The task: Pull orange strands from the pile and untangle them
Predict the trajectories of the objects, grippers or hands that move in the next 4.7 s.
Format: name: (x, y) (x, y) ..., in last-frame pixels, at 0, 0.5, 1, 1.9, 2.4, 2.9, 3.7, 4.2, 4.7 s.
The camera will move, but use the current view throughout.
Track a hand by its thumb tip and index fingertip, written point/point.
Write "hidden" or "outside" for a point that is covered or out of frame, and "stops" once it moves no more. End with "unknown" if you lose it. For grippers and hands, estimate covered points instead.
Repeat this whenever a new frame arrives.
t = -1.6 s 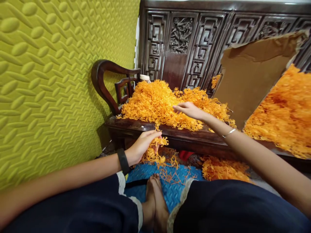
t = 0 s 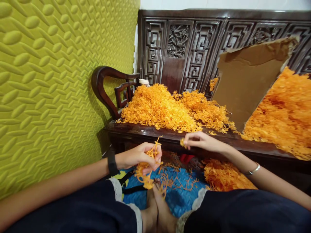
tangled bunch of orange strands: (148, 167) (158, 157) (157, 151) (151, 172) (152, 174) (154, 173) (156, 168) (156, 179) (159, 182)
small orange sprig: (183, 142) (184, 107) hidden hidden hidden hidden hidden hidden hidden
small orange sprig: hidden hidden hidden (180, 158) (187, 165) (188, 165) (178, 167) (196, 176) (200, 178)
left hand: (158, 168)/(157, 159) (159, 152)/(165, 148) (162, 146)/(164, 142) (169, 167)/(161, 173) (172, 170)/(162, 176) (174, 170)/(163, 177) (174, 160)/(164, 170) (179, 177)/(165, 184) (184, 181)/(170, 186)
right hand: (185, 144)/(189, 149) (182, 110)/(184, 112) (171, 110)/(175, 114) (181, 163)/(189, 166) (190, 170)/(198, 172) (194, 170)/(199, 172) (174, 166)/(186, 172) (193, 180)/(201, 180) (199, 182)/(206, 182)

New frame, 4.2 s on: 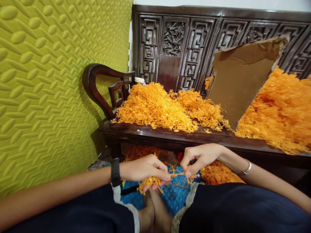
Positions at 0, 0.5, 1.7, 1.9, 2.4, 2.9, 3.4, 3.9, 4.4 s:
tangled bunch of orange strands: (152, 181) (154, 184) (151, 182) (150, 182) (146, 159) (145, 152) (153, 149) (150, 147) (154, 151)
small orange sprig: (191, 176) (196, 178) (190, 175) (190, 175) (195, 137) (181, 124) hidden hidden hidden
left hand: (174, 178)/(161, 185) (179, 182)/(165, 188) (173, 178)/(161, 185) (172, 179)/(160, 187) (158, 149)/(155, 158) (156, 137)/(155, 143) (168, 148)/(164, 160) (163, 154)/(169, 153) (168, 150)/(168, 151)
right hand: (189, 181)/(196, 179) (195, 182)/(201, 181) (192, 180)/(200, 174) (192, 181)/(199, 177) (197, 138)/(200, 145) (175, 130)/(178, 125) (167, 163)/(172, 150) (178, 156)/(179, 160) (179, 151)/(175, 152)

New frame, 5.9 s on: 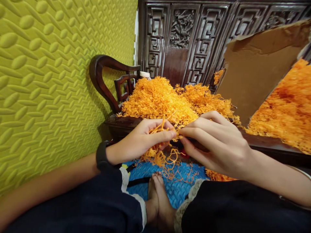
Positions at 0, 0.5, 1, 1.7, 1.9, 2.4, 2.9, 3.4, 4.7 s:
tangled bunch of orange strands: (162, 145) (161, 148) (166, 146) (167, 133) (168, 131) (153, 138) (157, 142) (151, 132) (163, 149)
left hand: (178, 134)/(173, 139) (181, 133)/(172, 140) (185, 141)/(176, 145) (173, 142)/(167, 146) (168, 138)/(166, 144) (167, 128)/(164, 133) (171, 133)/(168, 140) (153, 111)/(160, 120) (168, 135)/(166, 142)
right hand: (186, 138)/(183, 142) (185, 144)/(183, 140) (182, 147)/(191, 151) (177, 140)/(184, 145) (176, 134)/(183, 140) (182, 136)/(179, 138) (173, 143)/(171, 128) (188, 105)/(188, 102) (186, 140)/(185, 146)

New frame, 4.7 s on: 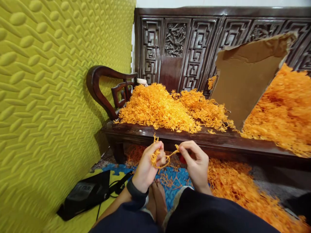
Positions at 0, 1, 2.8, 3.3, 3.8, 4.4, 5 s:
tangled bunch of orange strands: (158, 157) (157, 157) (159, 164) (156, 162) (153, 156) (159, 154) (158, 161)
small orange sprig: (177, 148) (211, 100) hidden hidden hidden hidden hidden
small orange sprig: hidden hidden hidden hidden hidden (174, 148) (174, 67)
left hand: (163, 142)/(162, 149) (158, 143)/(159, 151) (163, 148)/(163, 164) (160, 146)/(160, 158) (153, 142)/(159, 152) (166, 150)/(167, 161) (161, 149)/(162, 160)
right hand: (181, 147)/(180, 153) (212, 99)/(212, 101) unknown

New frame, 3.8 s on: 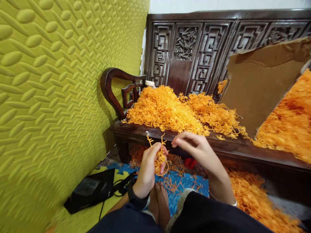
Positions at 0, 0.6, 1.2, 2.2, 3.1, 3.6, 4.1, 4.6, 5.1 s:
tangled bunch of orange strands: (161, 158) (168, 156) (166, 163) (162, 158) (166, 157) (176, 163) (171, 166) (161, 156) (165, 157)
small orange sprig: hidden (183, 151) (185, 70) hidden hidden hidden hidden hidden hidden
left hand: (161, 143)/(166, 154) (175, 152)/(175, 164) (170, 151)/(170, 162) (164, 146)/(168, 147) (169, 150)/(169, 160) (175, 158)/(166, 174) (170, 151)/(166, 168) (158, 142)/(164, 144) (171, 153)/(171, 150)
right hand: (176, 142)/(174, 143) (180, 153)/(182, 156) (190, 120)/(192, 118) (166, 155)/(166, 156) (168, 163)/(170, 155) (193, 152)/(190, 151) (190, 125)/(192, 121) (171, 157)/(169, 153) (166, 165)/(171, 163)

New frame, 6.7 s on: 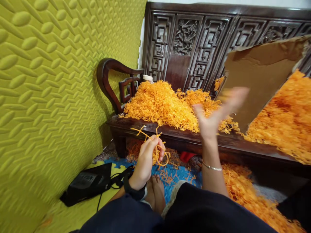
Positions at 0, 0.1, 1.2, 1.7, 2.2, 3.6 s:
small orange sprig: hidden hidden (168, 150) (191, 149) hidden hidden
left hand: (159, 139)/(160, 149) (156, 138)/(158, 147) (163, 150)/(170, 142) (158, 150)/(160, 150) (156, 143)/(160, 139) (158, 140)/(157, 152)
right hand: (178, 116)/(185, 104) (176, 118)/(188, 103) (165, 151)/(173, 153) (189, 140)/(187, 149) (188, 113)/(196, 105) (171, 149)/(171, 152)

